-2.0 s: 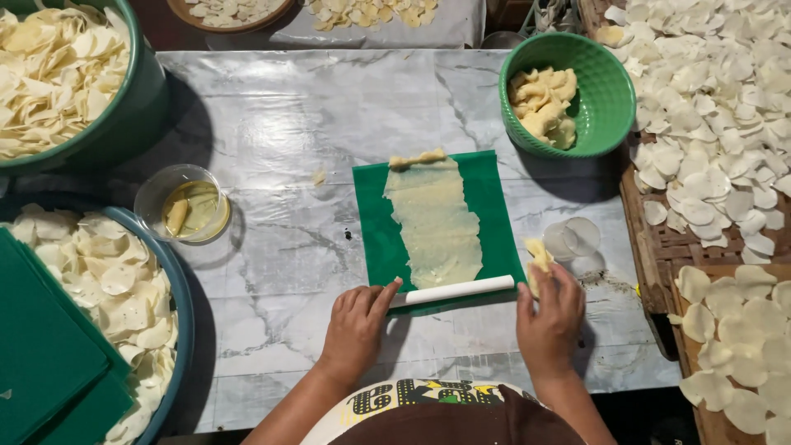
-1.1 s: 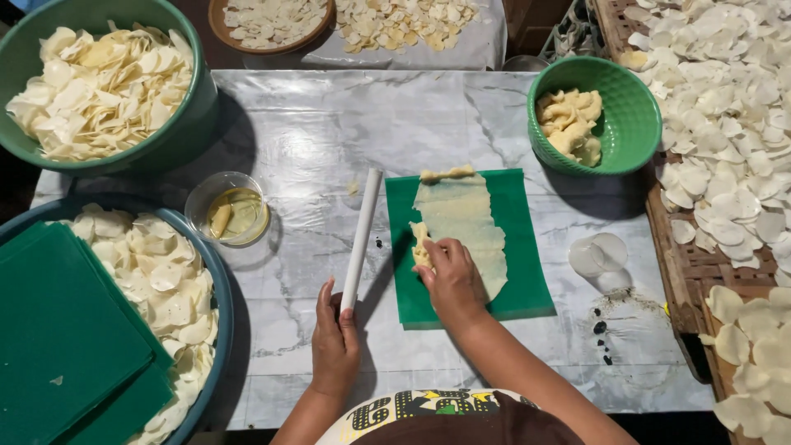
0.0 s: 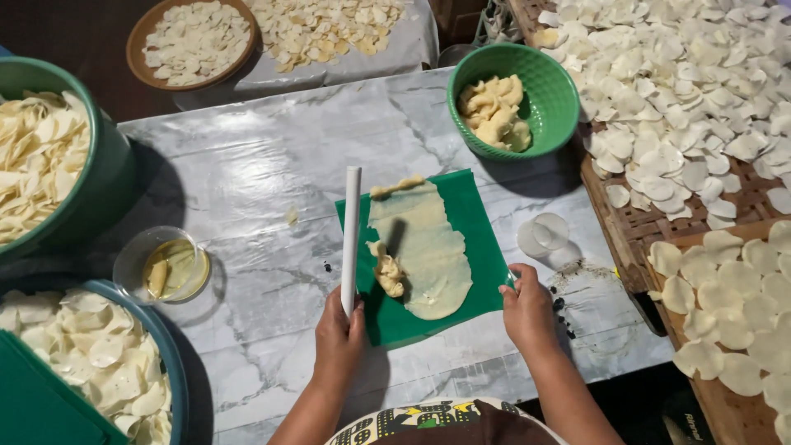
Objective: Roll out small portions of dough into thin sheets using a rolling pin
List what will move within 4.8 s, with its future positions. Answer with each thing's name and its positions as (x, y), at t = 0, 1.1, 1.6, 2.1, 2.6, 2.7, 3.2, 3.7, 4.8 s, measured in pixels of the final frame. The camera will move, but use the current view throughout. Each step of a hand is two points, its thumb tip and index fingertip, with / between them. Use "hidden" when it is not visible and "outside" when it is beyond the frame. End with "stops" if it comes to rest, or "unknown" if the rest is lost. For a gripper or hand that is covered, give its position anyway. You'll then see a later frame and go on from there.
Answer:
white rolling pin: (351, 241) (447, 268) (438, 248) (421, 259) (428, 254) (430, 249) (425, 242) (422, 249) (420, 249)
green plastic mat: (426, 257) (475, 253) stops
thin dough sheet: (421, 248) (462, 232) stops
left hand: (358, 308)/(353, 287) (409, 288)/(410, 267) (392, 257)/(400, 238) (389, 233)/(375, 202) (396, 232)/(383, 195) (400, 229)/(388, 193) (402, 215)/(390, 185) (399, 217)/(385, 182) (396, 203)/(373, 172)
right hand: (506, 288)/(512, 269) (492, 265)/(478, 259) (480, 254)/(467, 239) (445, 251)/(467, 222) (469, 267)/(457, 245) (466, 264)/(459, 239) (463, 255)/(461, 239) (450, 245)/(466, 214) (443, 226)/(461, 199)

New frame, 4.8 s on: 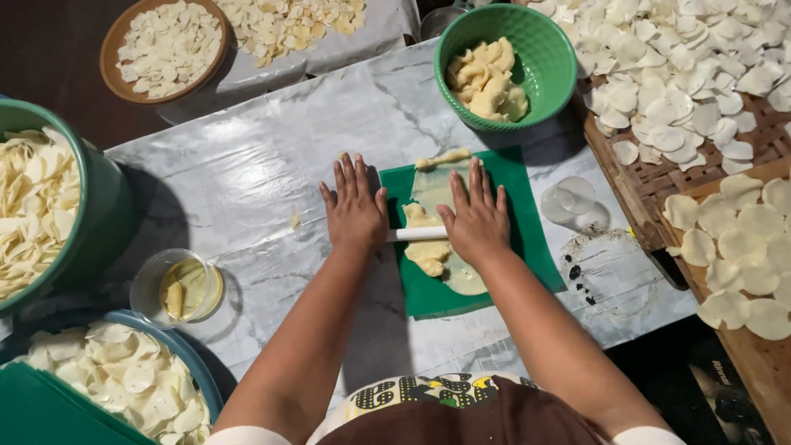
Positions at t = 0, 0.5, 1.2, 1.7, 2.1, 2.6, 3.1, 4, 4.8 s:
white rolling pin: (417, 234) (419, 236) (425, 250) (428, 254) (428, 265) (419, 266) (436, 232) (422, 274) (427, 282)
thin dough sheet: (446, 208) (446, 208) (446, 208) (446, 208) (446, 208) (446, 208) (466, 217) (456, 223) (456, 223)
left hand: (386, 189)/(358, 159) (386, 211)/(367, 177) (391, 221)/(372, 186) (392, 234)/(376, 197) (404, 260)/(382, 224) (416, 274)/(399, 238) (434, 275)/(430, 271) (387, 248)/(365, 214) (389, 268)/(372, 233)
right hand: (437, 207)/(454, 175) (441, 225)/(454, 189) (446, 245)/(460, 209) (447, 244)/(460, 209) (466, 269)/(457, 256) (475, 266)/(464, 255) (498, 260)/(493, 247) (462, 285)/(462, 262) (451, 292)/(464, 248)

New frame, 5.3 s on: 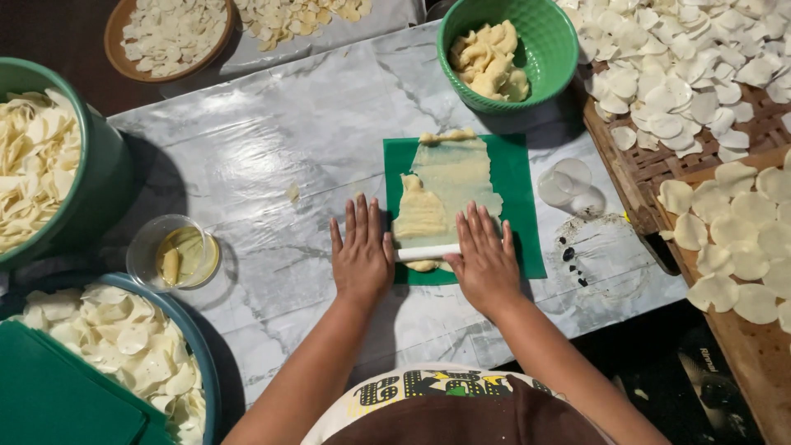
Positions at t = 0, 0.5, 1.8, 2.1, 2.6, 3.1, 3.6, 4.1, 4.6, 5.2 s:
white rolling pin: (424, 252) (421, 235) (424, 257) (427, 285) (425, 239) (423, 218) (434, 242) (430, 279) (428, 227) (426, 193)
left hand: (389, 235)/(374, 200) (389, 193)/(370, 158) (397, 217)/(375, 180) (401, 270)/(385, 233) (391, 222)/(377, 190) (391, 174)/(368, 140) (392, 205)/(373, 164) (403, 272)/(386, 236) (388, 236)/(400, 222) (394, 162)/(376, 132)
right hand: (444, 255)/(459, 213) (441, 218)/(456, 181) (449, 241)/(468, 205) (466, 293)/(463, 280) (445, 236)/(454, 199) (436, 186)/(450, 147) (469, 213)/(478, 183) (454, 287)/(458, 254) (481, 243)/(467, 217) (446, 178)/(458, 144)

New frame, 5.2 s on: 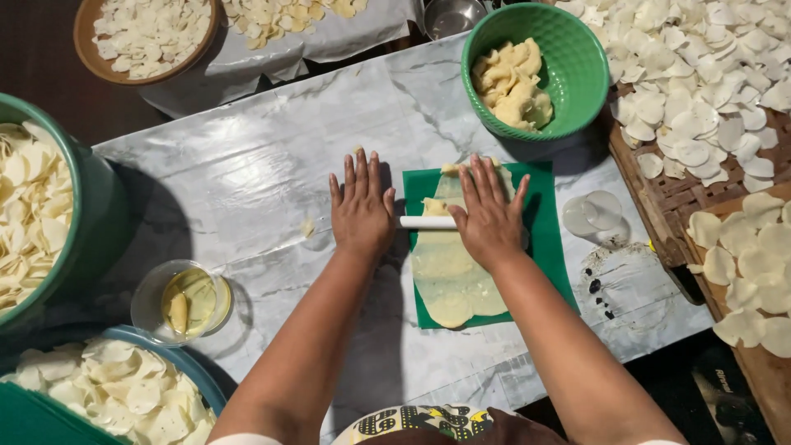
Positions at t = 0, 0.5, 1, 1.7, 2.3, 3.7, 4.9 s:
white rolling pin: (428, 222) (424, 221) (422, 218) (418, 216) (411, 251) (435, 245) (433, 247)
green plastic mat: (488, 245) (488, 245) (488, 245) (487, 261) (476, 298) stops
thin dough sheet: (457, 247) (457, 247) (457, 247) (470, 266) (453, 300) stops
left hand: (394, 190)/(374, 155) (389, 183)/(364, 151) (401, 188)/(379, 153) (407, 196)/(418, 181) (381, 274)/(382, 246) (400, 235)/(392, 196) (404, 235)/(385, 197)
right hand: (449, 206)/(462, 168) (443, 209)/(461, 164) (419, 226)/(436, 177) (575, 292)/(572, 280) (520, 302)/(514, 281) (465, 261)/(464, 220) (449, 268)/(473, 219)

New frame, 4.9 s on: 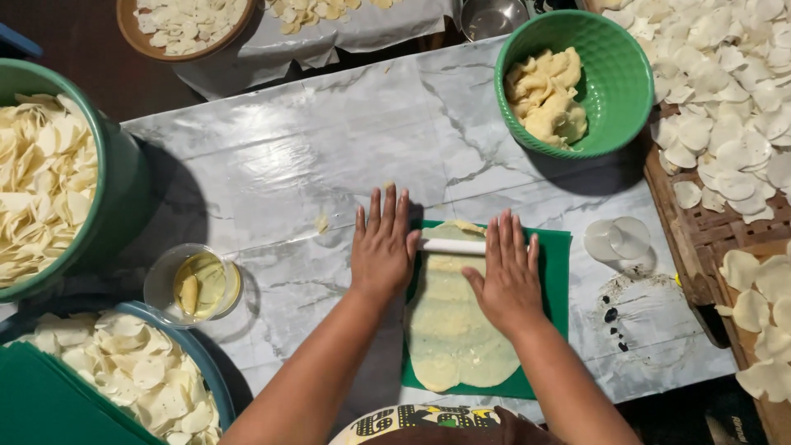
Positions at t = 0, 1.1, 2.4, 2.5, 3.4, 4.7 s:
white rolling pin: (447, 246) (442, 222) (459, 208) (458, 220) (433, 237) (431, 257)
left hand: (421, 231)/(405, 192) (421, 213)/(413, 174) (408, 220)/(411, 206) (410, 226)/(415, 213) (401, 228)/(394, 195) (399, 226)/(384, 191)
right hand: (461, 269)/(491, 222) (470, 190)/(468, 184) (482, 222)/(482, 193) (488, 230)/(477, 207) (451, 251)/(467, 210) (446, 260)/(467, 220)

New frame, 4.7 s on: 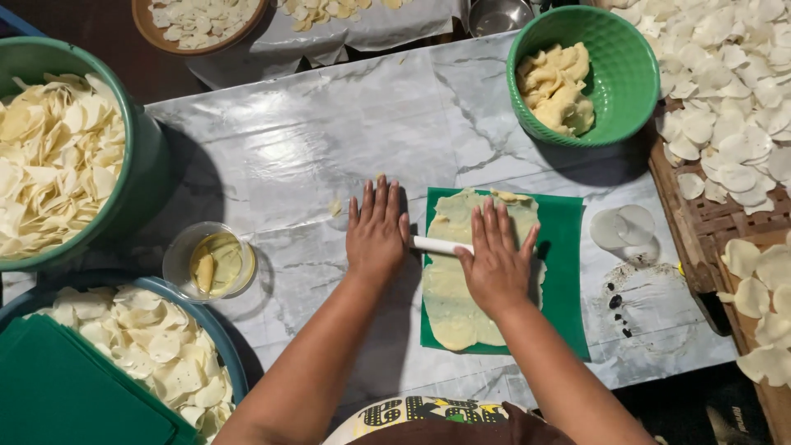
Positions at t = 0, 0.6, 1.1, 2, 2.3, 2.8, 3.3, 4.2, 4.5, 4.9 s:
white rolling pin: (439, 246) (447, 224) (452, 219) (443, 234) (444, 254) (451, 305) (447, 279) (483, 274) (482, 253) (482, 236)
left hand: (407, 216)/(394, 181) (415, 213)/(404, 179) (421, 194)/(406, 158) (406, 221)/(396, 192) (402, 242)/(400, 221) (415, 310)/(412, 281) (418, 248)/(405, 213) (449, 286)/(428, 247) (450, 239)/(430, 207) (450, 202)/(421, 158)
right hand: (454, 249)/(475, 210) (459, 244)/(483, 202) (464, 223)/(488, 182) (473, 239)/(480, 220) (476, 265)/(467, 249) (473, 323)/(481, 283) (461, 256)/(476, 219) (511, 284)/(517, 247) (509, 232)/(521, 195) (512, 215)/(534, 166)

